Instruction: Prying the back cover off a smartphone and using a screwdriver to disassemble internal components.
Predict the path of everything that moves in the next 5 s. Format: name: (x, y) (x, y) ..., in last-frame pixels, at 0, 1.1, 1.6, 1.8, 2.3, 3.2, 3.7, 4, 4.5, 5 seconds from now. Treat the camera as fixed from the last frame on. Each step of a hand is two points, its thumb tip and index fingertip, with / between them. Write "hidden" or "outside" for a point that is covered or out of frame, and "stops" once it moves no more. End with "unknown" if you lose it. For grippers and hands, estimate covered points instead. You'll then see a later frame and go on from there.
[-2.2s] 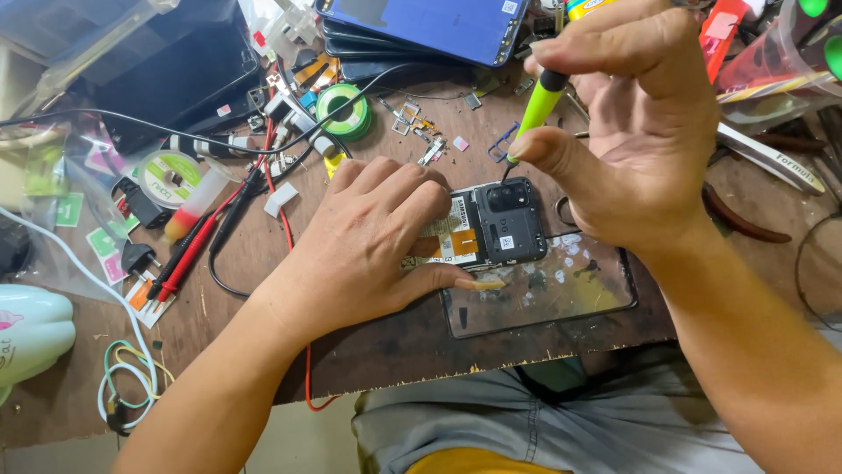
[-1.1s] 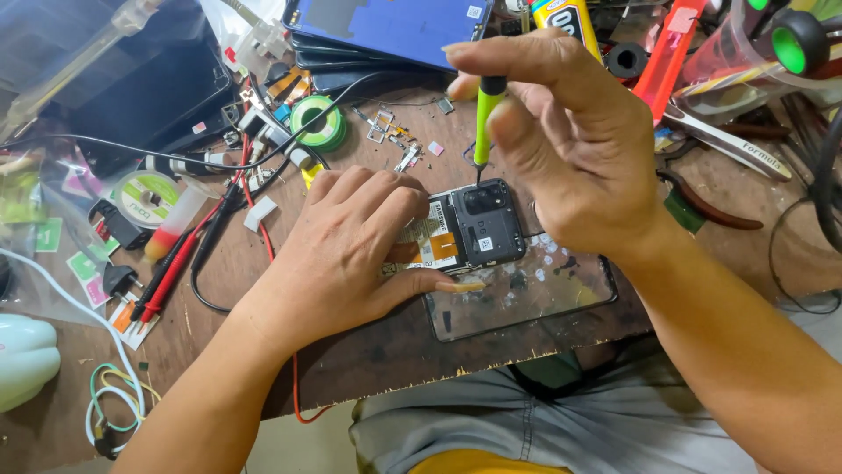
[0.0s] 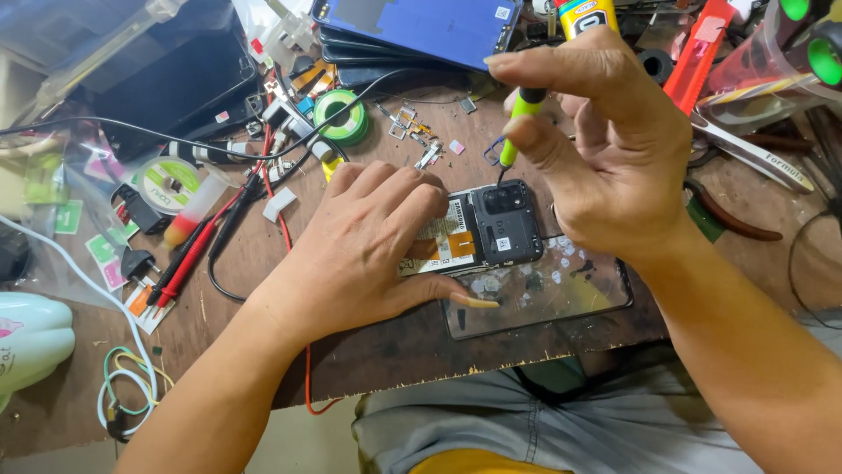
green precision screwdriver: (520, 122) (525, 103) (524, 106) (523, 103) (527, 109) (530, 110) (520, 105) (562, 79) (542, 95) (544, 95)
left hand: (473, 300)/(421, 226) (444, 321)/(419, 217) (423, 325)/(404, 218) (427, 322)/(406, 220) (430, 324)/(403, 220) (445, 306)/(404, 216) (459, 300)/(422, 211) (463, 302)/(432, 208) (460, 307)/(440, 217) (463, 304)/(440, 217)
right hand: (513, 118)/(513, 73) (511, 111)/(523, 45) (498, 128)/(522, 53) (515, 112)/(528, 40) (518, 113)/(536, 39) (507, 118)/(538, 47) (494, 123)/(524, 31) (534, 83)/(598, 0) (512, 102)/(553, 29) (514, 101)/(561, 29)

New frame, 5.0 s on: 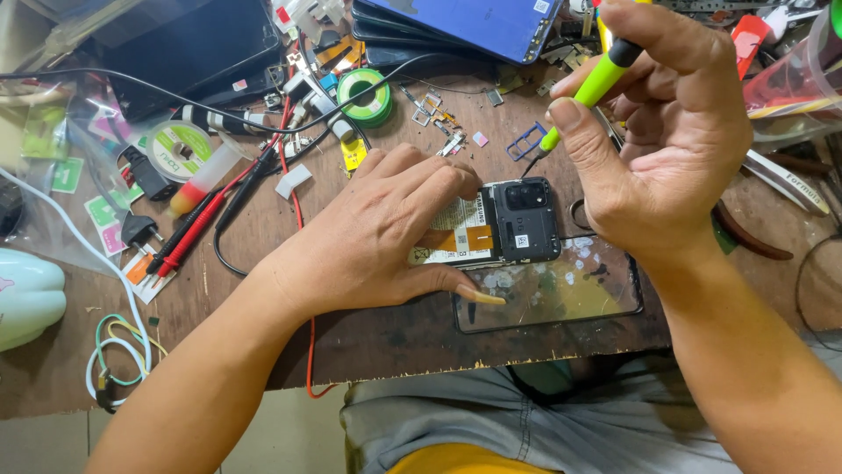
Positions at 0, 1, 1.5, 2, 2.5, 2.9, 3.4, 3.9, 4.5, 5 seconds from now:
green precision screwdriver: (588, 92) (561, 114) (548, 120) (533, 143) (536, 117) (535, 126) (537, 110) (535, 117) (542, 120) (538, 108)
left hand: (482, 298)/(464, 208) (477, 292)/(459, 206) (477, 291)/(456, 207) (479, 293)/(457, 206) (483, 294)/(459, 205) (483, 260)/(455, 204) (482, 263)/(454, 202) stops
right hand: (555, 96)/(618, 25) (522, 128)/(580, 60) (531, 127)/(564, 65) (526, 154)/(539, 107) (548, 124)/(534, 52) (526, 154)/(532, 75) (567, 94)/(542, 32) (540, 109)/(535, 55) (535, 122)/(541, 71) (561, 100)/(549, 31)

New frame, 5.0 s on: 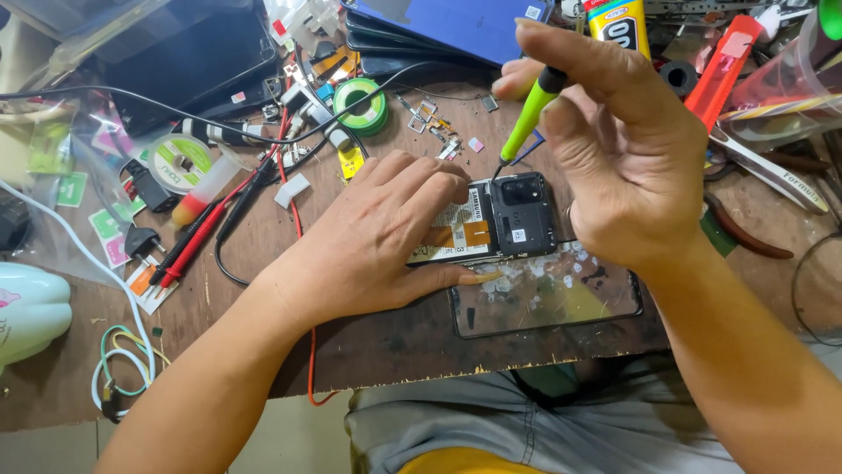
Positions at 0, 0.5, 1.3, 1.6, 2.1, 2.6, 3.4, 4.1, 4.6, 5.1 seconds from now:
green precision screwdriver: (529, 116) (539, 114) (571, 79) (565, 84) (564, 84) (601, 68) (600, 131) (581, 150) (578, 149) (555, 181)
left hand: (478, 274)/(453, 212) (478, 275)/(453, 210) (476, 287)/(445, 192) (475, 295)/(441, 204) (476, 303)/(447, 206) (476, 293)/(435, 209) (469, 292)/(430, 206) (472, 286)/(425, 205) stops
right hand: (551, 107)/(537, 40) (523, 112)/(541, 54) (532, 87)/(599, 10) (528, 89)/(591, 24) (530, 89)/(593, 24) (566, 65)/(650, 12) (558, 137)/(649, 67) (551, 149)/(644, 97) (543, 158)/(636, 104) (528, 190)/(594, 137)

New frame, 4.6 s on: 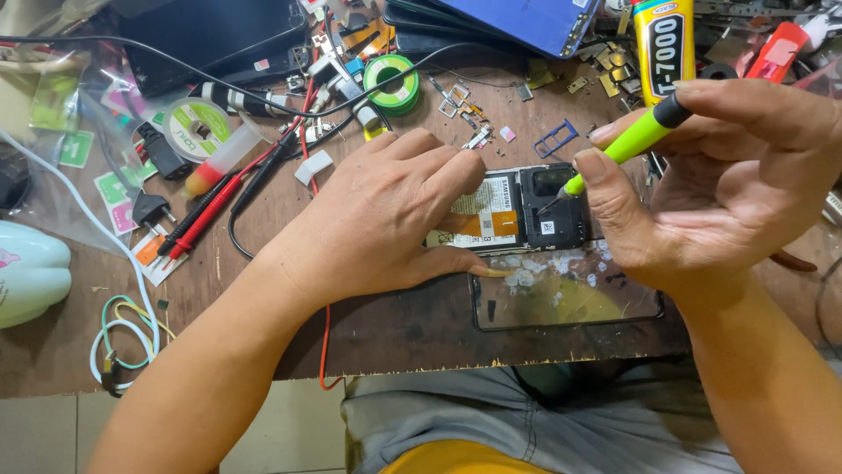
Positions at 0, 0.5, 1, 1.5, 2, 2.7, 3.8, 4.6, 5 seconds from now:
green precision screwdriver: (628, 144) (599, 175) (592, 187) (610, 216) (617, 213) (597, 226) (587, 212) (582, 227) (588, 226)
left hand: (492, 274)/(453, 196) (493, 273)/(455, 194) (493, 273)/(459, 195) (491, 273)/(458, 194) (502, 269)/(469, 192) (498, 269)/(474, 186) (497, 273)/(471, 186) stops
right hand: (586, 151)/(700, 99) (566, 183)/(647, 131) (549, 194)/(646, 149) (576, 245)/(680, 195) (568, 229)/(661, 190) (580, 218)/(657, 217) (599, 188)/(596, 152) (579, 229)/(563, 186) (576, 248)/(572, 185)

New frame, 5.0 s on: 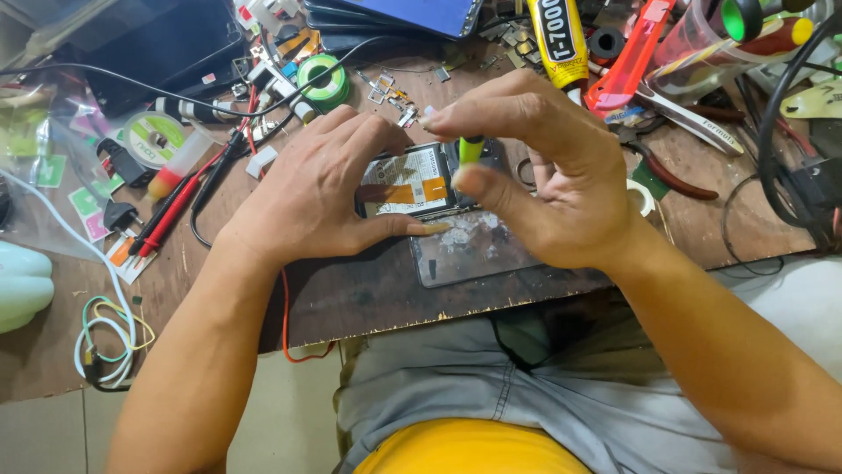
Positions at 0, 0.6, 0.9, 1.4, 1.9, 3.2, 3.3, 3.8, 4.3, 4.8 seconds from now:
green precision screwdriver: (468, 158) (470, 165) (466, 163) (464, 164) (472, 165) (464, 158) (470, 162) (467, 154) (527, 92) (530, 66)
right hand: (460, 177)/(451, 126) (479, 150)/(457, 108) (470, 150)/(448, 106) (463, 159)/(442, 115) (459, 192)/(451, 132) (454, 190)/(443, 108) (454, 186)/(450, 128) (465, 158)/(450, 91) (504, 101)/(554, 5) (512, 60)/(575, 15)

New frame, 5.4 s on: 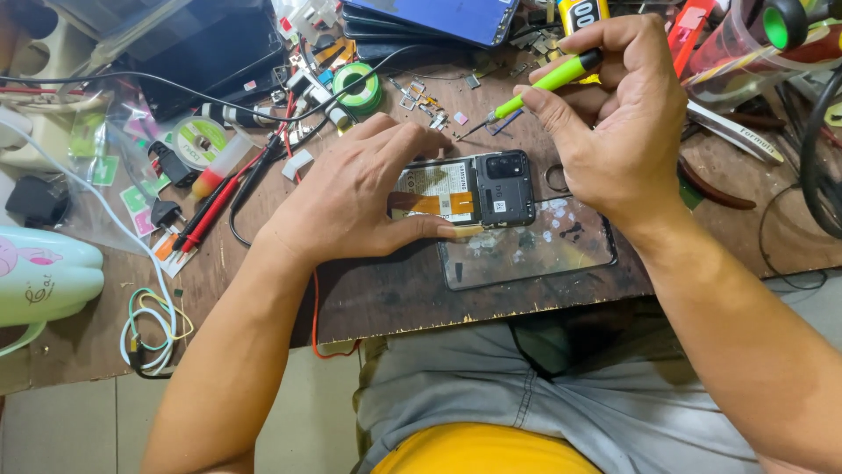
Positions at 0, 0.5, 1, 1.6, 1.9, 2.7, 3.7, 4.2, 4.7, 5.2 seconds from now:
green precision screwdriver: (539, 90) (542, 90) (561, 76) (594, 113) (585, 124) (548, 152) (585, 133) (578, 138) (577, 159) (570, 155)
left hand: (459, 233)/(440, 157) (466, 244)/(455, 144) (466, 243)/(446, 148) (461, 253)/(432, 173) (469, 235)/(432, 172) (468, 236)/(433, 168) (468, 236)/(431, 170) (468, 237)/(431, 171) (470, 235)/(438, 166) (470, 234)/(445, 158)
right hand: (522, 87)/(575, 50) (522, 87)/(575, 49) (538, 75)/(600, 34) (566, 117)/(643, 48) (562, 128)/(627, 66) (523, 160)/(579, 101) (560, 134)/(619, 78) (554, 141)/(612, 82) (541, 182)/(608, 148) (570, 133)/(573, 101)

